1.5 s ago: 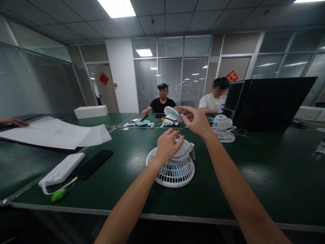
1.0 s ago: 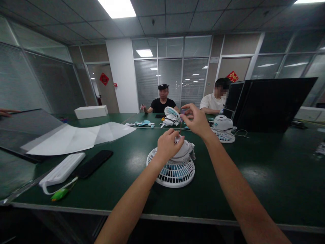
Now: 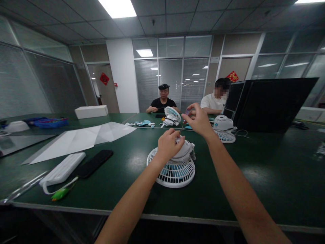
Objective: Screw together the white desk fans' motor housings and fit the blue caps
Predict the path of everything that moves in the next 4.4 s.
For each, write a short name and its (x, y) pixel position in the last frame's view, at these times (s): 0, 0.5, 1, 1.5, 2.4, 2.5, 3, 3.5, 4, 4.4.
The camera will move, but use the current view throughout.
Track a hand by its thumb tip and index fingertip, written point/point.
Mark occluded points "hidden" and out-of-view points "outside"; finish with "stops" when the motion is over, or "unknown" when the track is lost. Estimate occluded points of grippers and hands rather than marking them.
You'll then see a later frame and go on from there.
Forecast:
blue-handled screwdriver: (186, 119) (197, 127) (206, 164) (204, 162) stops
round blue cap: hidden (236, 182) (236, 182) (236, 182) (198, 136) (190, 131) (176, 130) (173, 129) (179, 126) (176, 136)
left hand: (183, 137)/(180, 140) (182, 137)/(180, 139) (182, 136)/(179, 138) (182, 137)/(179, 139) (183, 139)/(177, 130) (184, 140)/(177, 129) (183, 139)/(173, 126) (176, 133)/(179, 132) (182, 139)/(172, 124) (181, 139)/(170, 122)
right hand: (180, 115)/(187, 111) (192, 122)/(194, 119) (198, 155)/(200, 150) (228, 183)/(219, 163) (197, 138)/(194, 122) (188, 131)/(187, 120) (180, 130)/(180, 128) (174, 128)/(172, 127) (178, 126)/(177, 128) (175, 134)/(173, 135)

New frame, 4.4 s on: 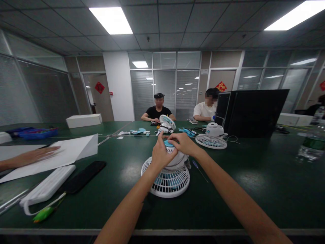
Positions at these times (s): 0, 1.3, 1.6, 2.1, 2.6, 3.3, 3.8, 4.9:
left hand: (175, 148)/(164, 131) (172, 143)/(172, 144) (172, 144)/(173, 144) (175, 144)/(172, 142) (172, 144)/(174, 139) (171, 142)/(174, 138) (168, 140)/(173, 137) (172, 144)/(174, 140)
right hand: (169, 142)/(167, 143) (175, 143)/(173, 140) (169, 150)/(176, 136) (166, 162)/(174, 136) (167, 162)/(174, 136) (167, 162)/(172, 136) stops

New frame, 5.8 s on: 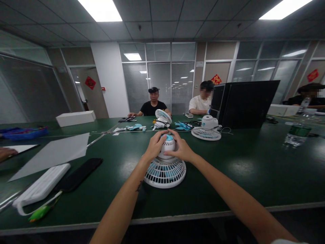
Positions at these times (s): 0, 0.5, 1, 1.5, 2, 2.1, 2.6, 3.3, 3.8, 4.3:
white desk fan: (166, 163) (168, 158) (203, 143) (216, 148) (220, 153) (221, 153) (222, 153) (218, 152) stops
round blue cap: (169, 138) (172, 133) (213, 125) (225, 129) (230, 132) (231, 132) (230, 132) (235, 130) (216, 142) (213, 172)
left hand: (165, 136)/(169, 133) (148, 128)/(157, 129) (161, 149)/(161, 146) (157, 152)/(158, 151) (157, 152)/(158, 151) (157, 152)/(158, 151) (157, 152)/(157, 151) (156, 152)/(157, 151) (142, 155)/(143, 153) (140, 153)/(141, 152)
right hand: (164, 155)/(166, 129) (169, 148)/(173, 128) (205, 135)/(215, 122) (221, 131)/(225, 130) (226, 131)/(232, 132) (227, 131)/(232, 133) (224, 130)/(231, 136) (234, 127)/(233, 134) (217, 139)/(217, 142) (210, 169)/(211, 171)

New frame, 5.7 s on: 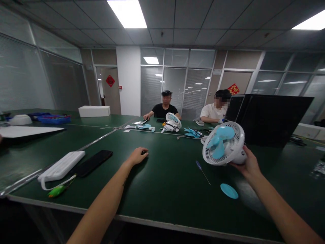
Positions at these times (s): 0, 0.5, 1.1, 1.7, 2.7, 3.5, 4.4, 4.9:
white desk fan: hidden hidden (190, 159) (163, 173) (165, 172) (165, 172) (164, 172) (162, 172)
left hand: (148, 153)/(149, 152) (148, 153)/(148, 151) (150, 149)/(151, 148) (160, 151)/(162, 144) (163, 157)/(164, 146) (170, 160)/(165, 137) stops

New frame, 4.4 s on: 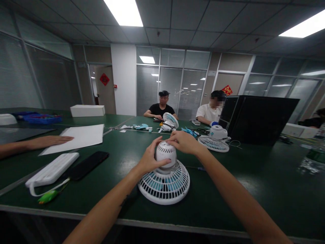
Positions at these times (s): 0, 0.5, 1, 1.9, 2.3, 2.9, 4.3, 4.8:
white desk fan: (165, 174) (165, 173) (166, 174) (167, 175) (168, 174) (168, 174) (168, 174) (170, 169)
blue-handled screwdriver: (199, 168) (199, 168) (196, 167) (186, 128) (186, 127) (182, 127) stops
left hand: (169, 161)/(163, 137) (169, 161)/(164, 137) (168, 155)/(165, 144) (170, 158)/(167, 144) (177, 153)/(174, 146) (176, 151)/(174, 144) (176, 151)/(173, 148) (178, 149)/(175, 144)
right hand: (167, 142)/(165, 143) (186, 147)/(185, 144) (201, 169)/(199, 168) (186, 115)/(182, 119) (183, 118)/(182, 122) (180, 119)/(179, 123) (175, 125)/(174, 127) (176, 123)/(176, 125)

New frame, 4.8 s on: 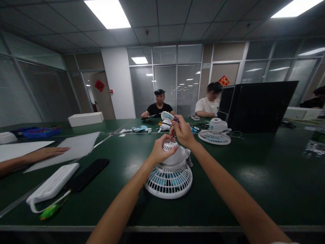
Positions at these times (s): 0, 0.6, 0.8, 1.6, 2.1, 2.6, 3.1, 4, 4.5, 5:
left hand: (176, 148)/(173, 143) (175, 147)/(174, 143) (175, 147)/(173, 143) (175, 147)/(172, 142) (175, 147)/(173, 144) (175, 147)/(173, 144) (180, 141)/(177, 142) (174, 140)/(178, 139) stops
right hand: (170, 122)/(171, 124) (176, 121)/(180, 121) (175, 121)/(179, 120) (173, 124)/(176, 123) (171, 125)/(170, 113) (172, 122)/(170, 114) (173, 122)/(170, 114) (173, 122)/(171, 115) stops

